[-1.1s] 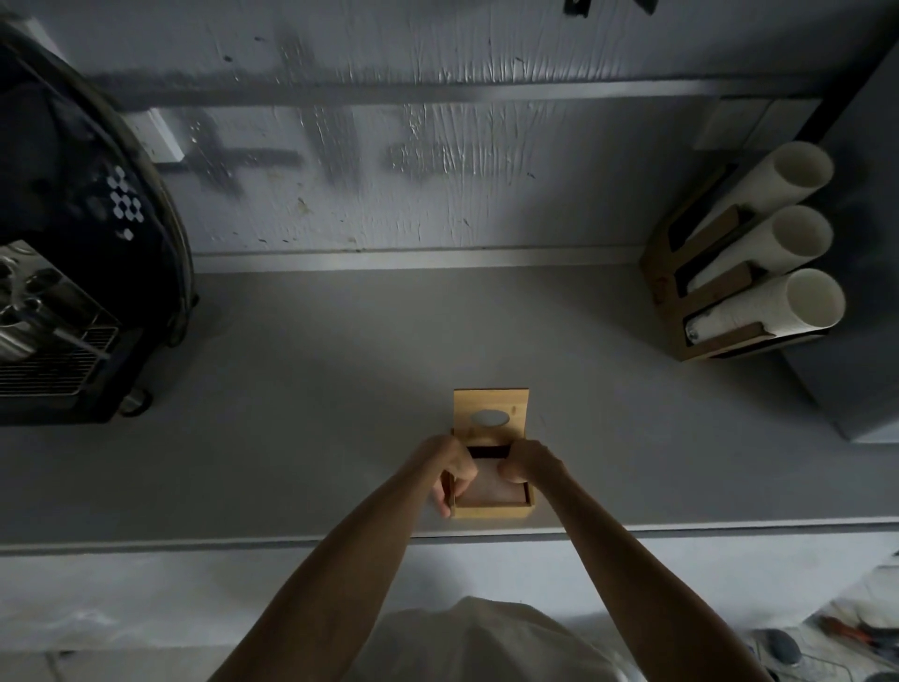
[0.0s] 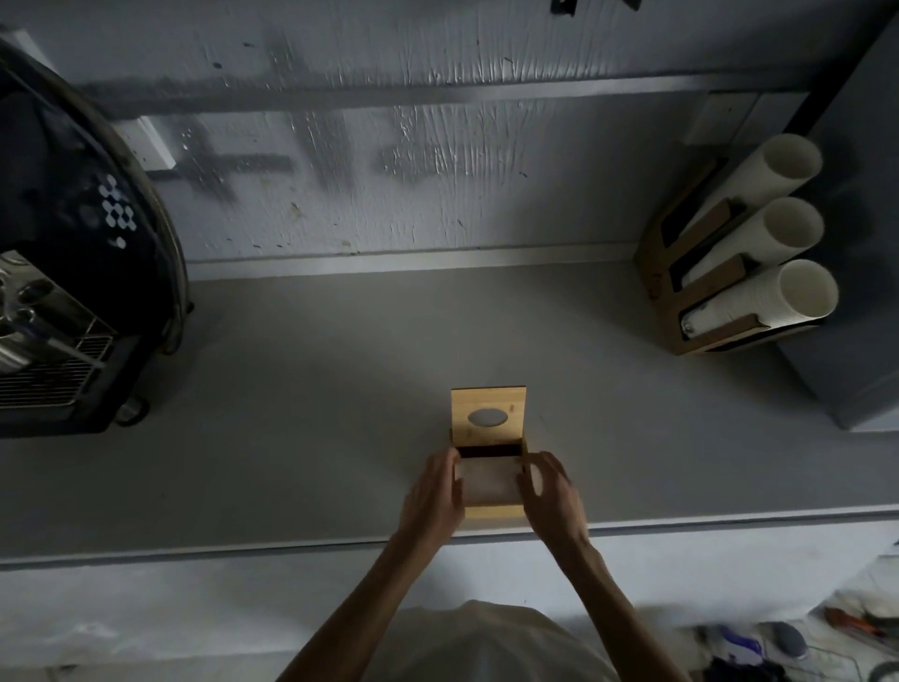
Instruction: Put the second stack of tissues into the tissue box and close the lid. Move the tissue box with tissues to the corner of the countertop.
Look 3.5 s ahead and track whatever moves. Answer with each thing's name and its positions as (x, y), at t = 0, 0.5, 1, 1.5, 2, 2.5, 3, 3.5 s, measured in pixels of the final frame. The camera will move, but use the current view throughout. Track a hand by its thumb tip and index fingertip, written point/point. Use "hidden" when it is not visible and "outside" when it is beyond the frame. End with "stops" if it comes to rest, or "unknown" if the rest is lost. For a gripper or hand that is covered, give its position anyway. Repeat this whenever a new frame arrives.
wooden tissue box with lid: (492, 478) (491, 477) (491, 476) (499, 469) (576, 429) (559, 308) (551, 266) (551, 269)
stack of white tissues: (490, 480) (490, 480) (490, 480) (501, 463) (584, 419) (567, 293) (556, 251) (555, 255)
left hand: (464, 475)/(456, 451) (437, 409)/(460, 430) (467, 490)/(456, 460) (497, 500)/(486, 458) (562, 461)/(532, 407) (540, 331)/(526, 298) (534, 285)/(525, 263) (535, 303)/(517, 289)
right hand: (521, 470)/(521, 461) (576, 406)/(518, 421) (524, 493)/(538, 459) (520, 489)/(518, 471) (590, 466)/(612, 417) (570, 330)/(583, 302) (562, 283)/(567, 265) (565, 298)/(573, 281)

